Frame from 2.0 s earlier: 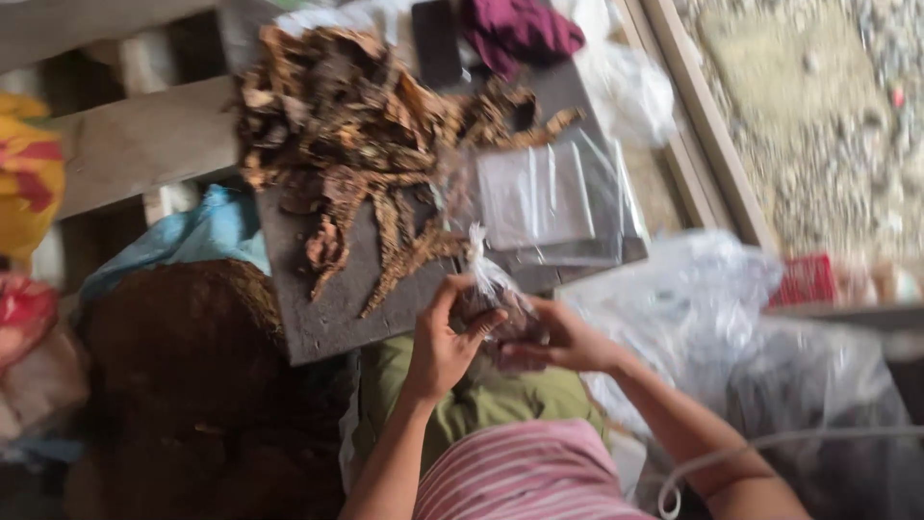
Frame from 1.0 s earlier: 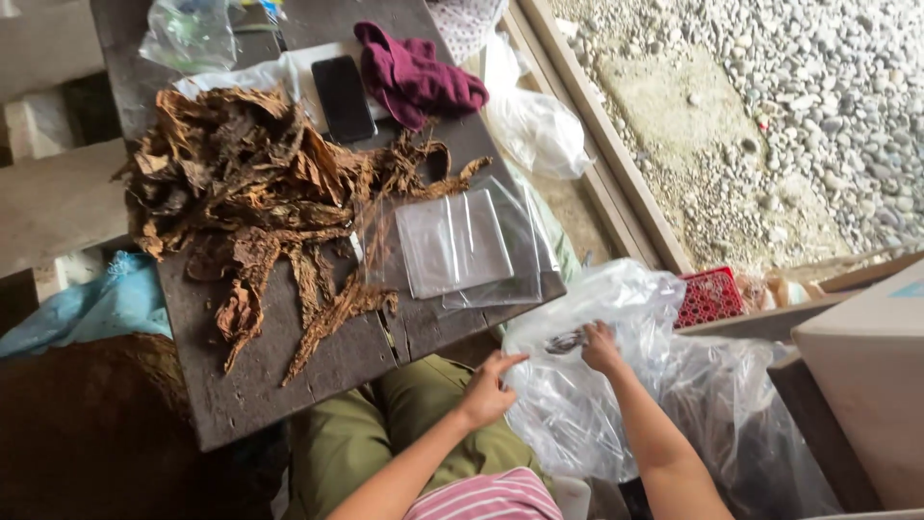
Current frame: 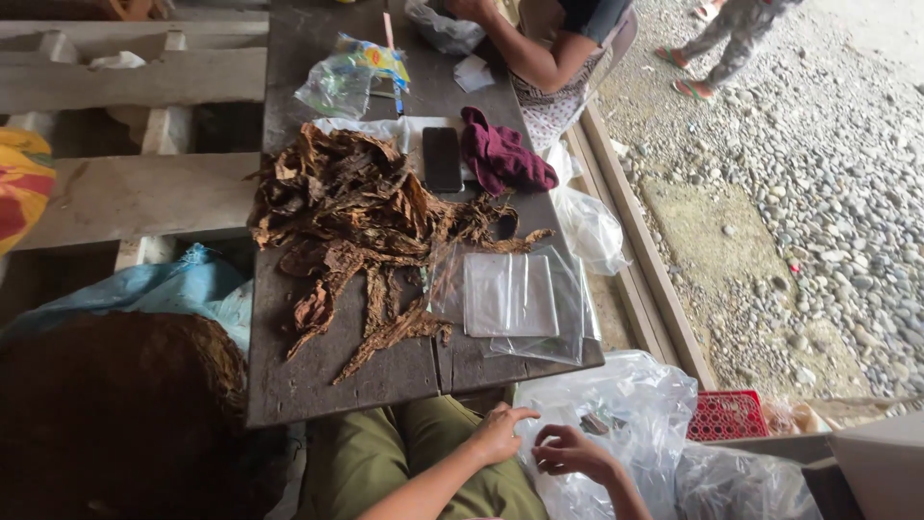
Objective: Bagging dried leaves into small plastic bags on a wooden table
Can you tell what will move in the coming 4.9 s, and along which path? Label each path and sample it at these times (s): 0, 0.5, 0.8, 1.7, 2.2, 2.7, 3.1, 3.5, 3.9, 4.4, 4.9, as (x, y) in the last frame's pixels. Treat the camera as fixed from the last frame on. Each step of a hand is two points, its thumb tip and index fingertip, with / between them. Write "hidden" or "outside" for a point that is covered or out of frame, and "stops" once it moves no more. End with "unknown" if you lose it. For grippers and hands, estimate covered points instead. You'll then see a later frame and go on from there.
left hand: (516, 437)/(541, 413) (516, 435)/(528, 408) (520, 438)/(524, 419) (521, 479)/(512, 475) (524, 462)/(512, 464) (517, 431)/(518, 425) (422, 341)/(406, 314) (413, 339)/(397, 316) (405, 333)/(401, 323) (403, 334)/(403, 328) (396, 332)/(399, 329)
right hand: (534, 451)/(537, 450) (536, 476)/(532, 473) (541, 473)/(537, 471) (526, 463)/(528, 461) (533, 457)/(523, 458) (550, 360)/(553, 367) (520, 327)/(537, 298) (513, 324)/(519, 302) (516, 321)/(520, 304) (521, 318)/(522, 307) (525, 319)/(523, 310)

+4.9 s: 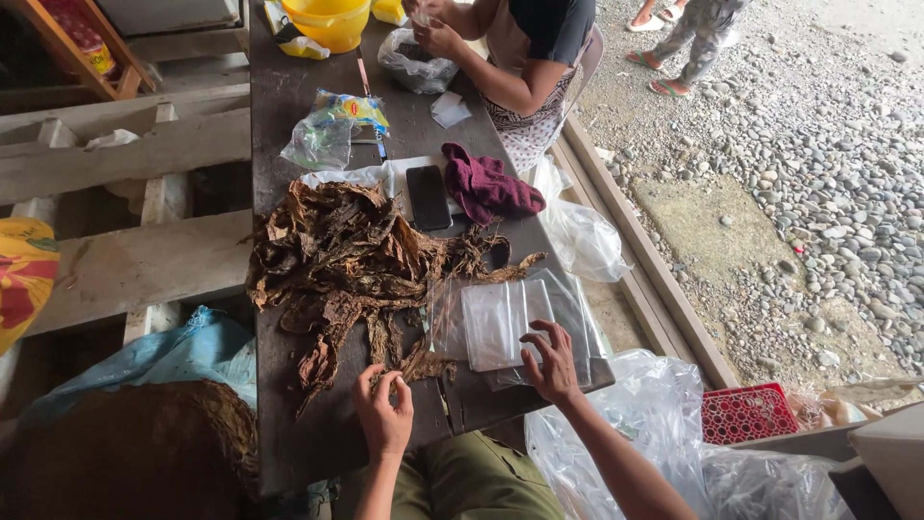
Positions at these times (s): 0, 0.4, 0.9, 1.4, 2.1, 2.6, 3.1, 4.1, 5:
left hand: (397, 380)/(400, 376) (397, 380)/(400, 375) (396, 380)/(399, 377) (398, 381)/(401, 377) (397, 380)/(400, 377) (398, 381)/(401, 377) (395, 381)/(399, 376) (396, 376)/(401, 373) (409, 368)/(413, 363)
right hand: (524, 350)/(521, 341) (526, 349)/(523, 342) (526, 348)/(523, 344) (526, 348)/(526, 346) (527, 345)/(526, 349) (526, 345)/(526, 348) (527, 344)/(527, 348) (527, 342)/(527, 349) (533, 329)/(533, 339)

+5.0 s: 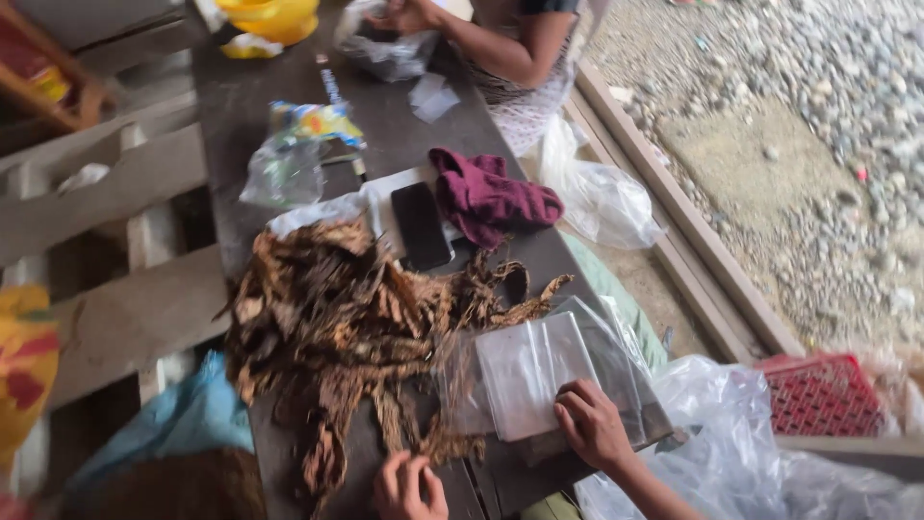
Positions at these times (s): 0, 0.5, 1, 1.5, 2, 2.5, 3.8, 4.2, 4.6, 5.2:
right hand: (557, 404)/(559, 411) (552, 400)/(565, 404) (538, 412)/(551, 413) (536, 422)/(542, 414) (532, 413)/(546, 415) (531, 412)/(543, 417) (541, 412)/(539, 414) (542, 412)/(540, 417) (540, 416)/(548, 427) (543, 418)/(553, 434)

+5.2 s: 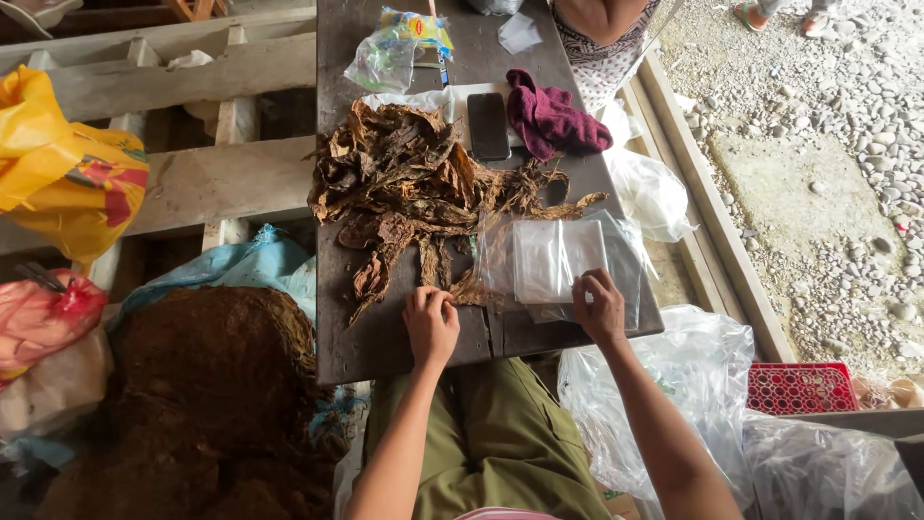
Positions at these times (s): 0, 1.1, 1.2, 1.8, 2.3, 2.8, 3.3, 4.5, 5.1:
large broad flat dried leaf: hidden hidden hidden hidden (208, 351) (248, 261) (462, 244) (441, 255) (441, 255)
left hand: (446, 307)/(451, 304) (307, 461)/(290, 457) (300, 449)/(273, 466) (291, 444)/(286, 457) (235, 420)/(240, 416) (313, 336)/(325, 320) (383, 357)/(404, 320) (302, 409)/(296, 417) (305, 485)/(286, 507)
right hand: (578, 278)/(581, 294) (572, 284)/(575, 300) (572, 284)/(576, 301) (576, 283)/(582, 303) (582, 282)/(583, 301) (574, 283)/(580, 299) (570, 286)/(569, 282) (608, 421)/(609, 408) (600, 410)/(596, 400)

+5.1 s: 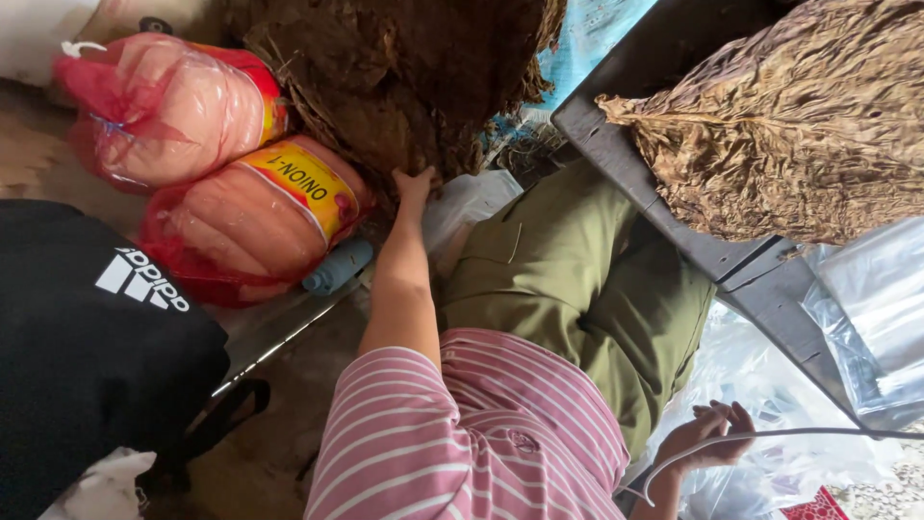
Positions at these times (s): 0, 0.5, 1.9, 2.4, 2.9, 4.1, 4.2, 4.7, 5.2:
long narrow folded dried leaf: hidden hidden hidden outside (860, 280) outside outside (895, 217) (859, 252)
left hand: (431, 164)/(404, 163) (453, 156)/(423, 156) unknown
right hand: (728, 416)/(737, 409) (725, 402)/(730, 397) (803, 403)/(796, 401) outside/(921, 306) (879, 264)/(862, 256) (883, 330)/(904, 316) (852, 330)/(865, 335) (846, 252)/(821, 237) (785, 270)/(792, 258)

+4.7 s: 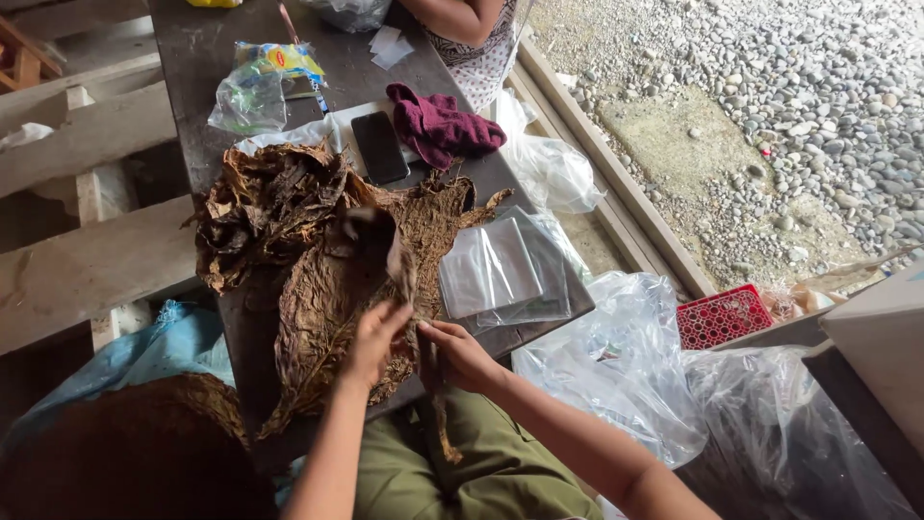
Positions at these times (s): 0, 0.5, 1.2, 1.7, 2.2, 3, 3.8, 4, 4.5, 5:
long narrow folded dried leaf: (404, 296) (428, 311) (413, 315) (403, 314) (403, 324) (404, 324) (405, 328) (403, 328) (428, 340) (419, 362)
left hand: (421, 299)/(406, 300) (444, 342)/(437, 332) (403, 347)/(417, 337) (404, 358)/(388, 320) (419, 372)/(416, 387) (410, 395)/(387, 367) (382, 397)/(401, 382) (420, 392)/(388, 364) (455, 466)/(432, 403) (417, 332)/(413, 323)
right hand: (416, 324)/(408, 330) (433, 347)/(432, 336) (441, 345)/(440, 341) (423, 379)/(434, 369) (436, 370)/(441, 371) (434, 387)/(442, 369) (434, 386)/(435, 390) (427, 399)/(429, 406) (430, 318)/(423, 316) (431, 321)/(424, 315)

